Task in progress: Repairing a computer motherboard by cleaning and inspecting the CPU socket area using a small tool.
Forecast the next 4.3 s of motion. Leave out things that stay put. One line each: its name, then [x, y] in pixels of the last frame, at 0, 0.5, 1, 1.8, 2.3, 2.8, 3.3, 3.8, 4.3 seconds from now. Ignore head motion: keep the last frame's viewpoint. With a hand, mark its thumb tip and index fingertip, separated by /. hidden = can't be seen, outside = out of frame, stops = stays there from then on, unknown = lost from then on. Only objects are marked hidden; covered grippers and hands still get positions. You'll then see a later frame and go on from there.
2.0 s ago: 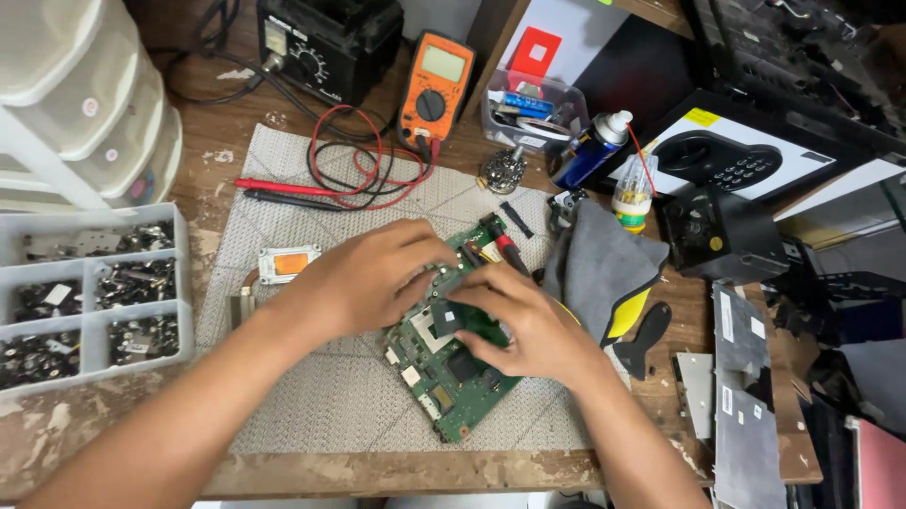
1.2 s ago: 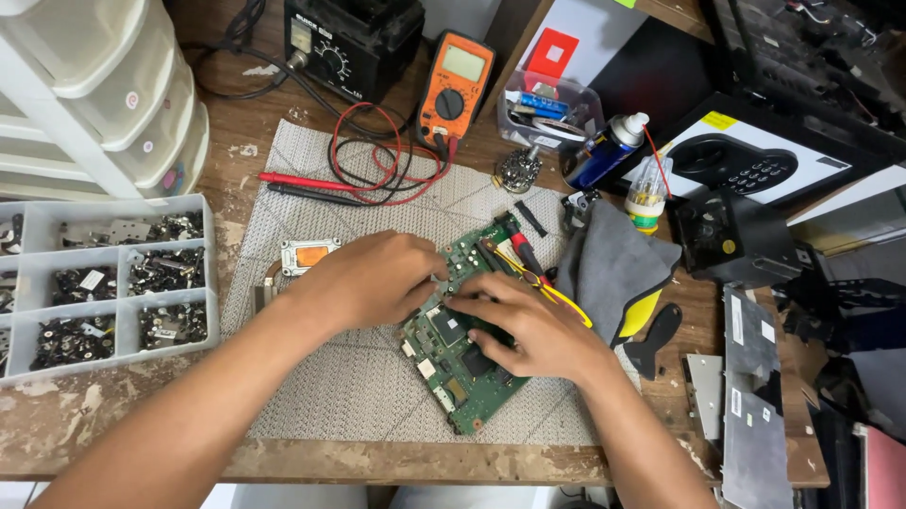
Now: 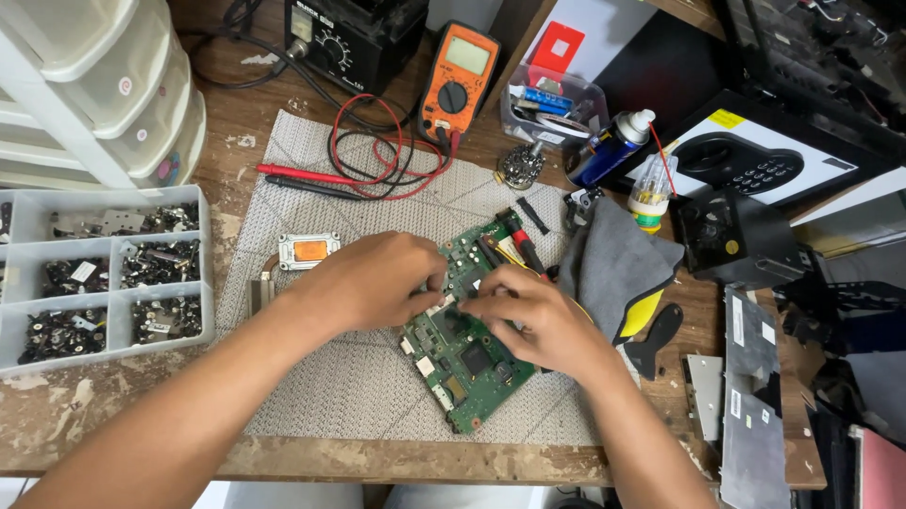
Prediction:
small square CPU chip: [449, 324] [448, 326] [450, 323] [452, 324] [470, 292] [465, 306] [455, 321] stops
left hand: [429, 295]/[431, 297] [427, 301]/[441, 298] [434, 294]/[450, 281] [441, 332]/[470, 311] [467, 306]/[472, 282] [474, 294]/[475, 276] [439, 290]/[453, 289] [434, 297]/[452, 288] [424, 316]/[440, 301]
right hand: [480, 315]/[465, 317] [468, 320]/[460, 323] [485, 303]/[472, 299] [491, 297]/[478, 288] [492, 290]/[477, 274] [483, 305]/[470, 280] [471, 312]/[458, 295] [467, 316]/[456, 294] [466, 319]/[457, 298]

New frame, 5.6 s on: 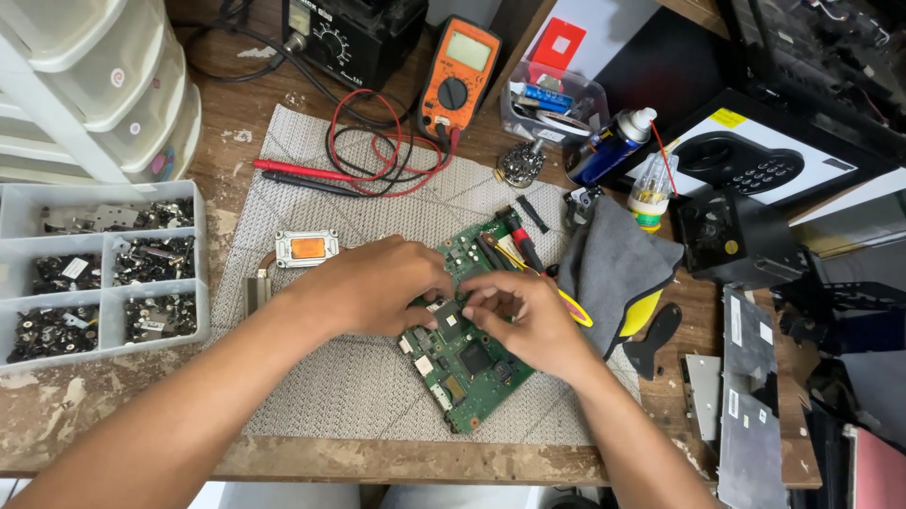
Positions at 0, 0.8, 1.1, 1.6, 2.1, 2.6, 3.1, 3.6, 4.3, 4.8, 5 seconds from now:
small square CPU chip: [450, 321] [449, 321] [450, 322] [450, 324] [450, 324] [450, 321] [490, 293] [485, 287] [497, 293] [480, 287] [480, 287]
left hand: [430, 321]/[440, 304] [427, 306]/[458, 303] [431, 321]/[453, 315] [434, 318]/[457, 311] [432, 312]/[459, 307] [433, 323]/[458, 307] [483, 277]/[481, 301] [483, 261]/[477, 297] [484, 277]/[478, 297] [474, 268]/[476, 297] [475, 267]/[477, 298]
right hand: [468, 313]/[458, 287] [485, 292]/[475, 274] [487, 294]/[477, 273] [477, 308]/[468, 276] [482, 312]/[467, 277] [486, 309]/[471, 273] [507, 303]/[489, 280] [504, 311]/[494, 256] [498, 302]/[483, 279] [503, 290]/[490, 288] [504, 289]/[491, 285]

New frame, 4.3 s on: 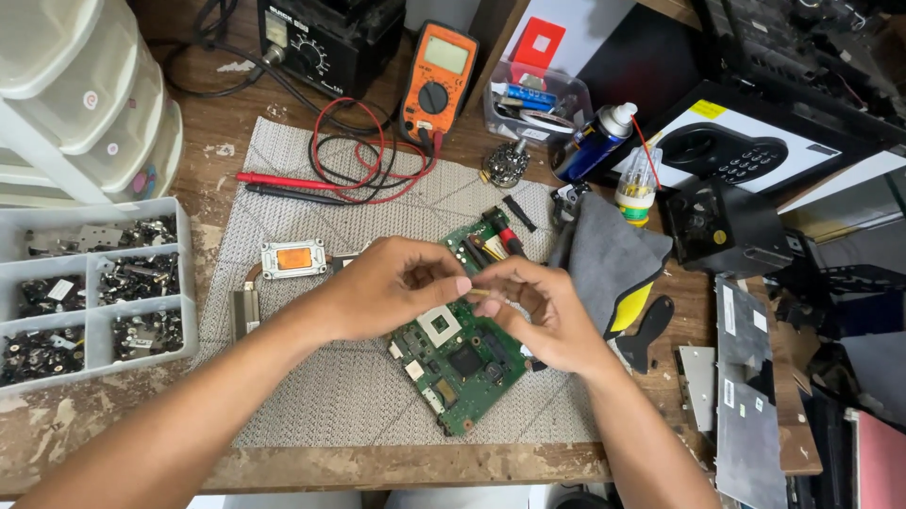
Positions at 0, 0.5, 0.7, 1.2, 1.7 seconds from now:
small square CPU chip: [481, 296] [465, 289] [465, 290] [470, 292] [461, 299]
left hand: [466, 280]/[462, 300] [457, 272]/[461, 300] [458, 270]/[462, 301] [459, 277]/[464, 299] [451, 314]/[467, 291]
right hand: [482, 304]/[467, 282] [488, 292]/[476, 290] [489, 291]/[477, 288] [495, 285]/[480, 298] [477, 307]/[465, 291]

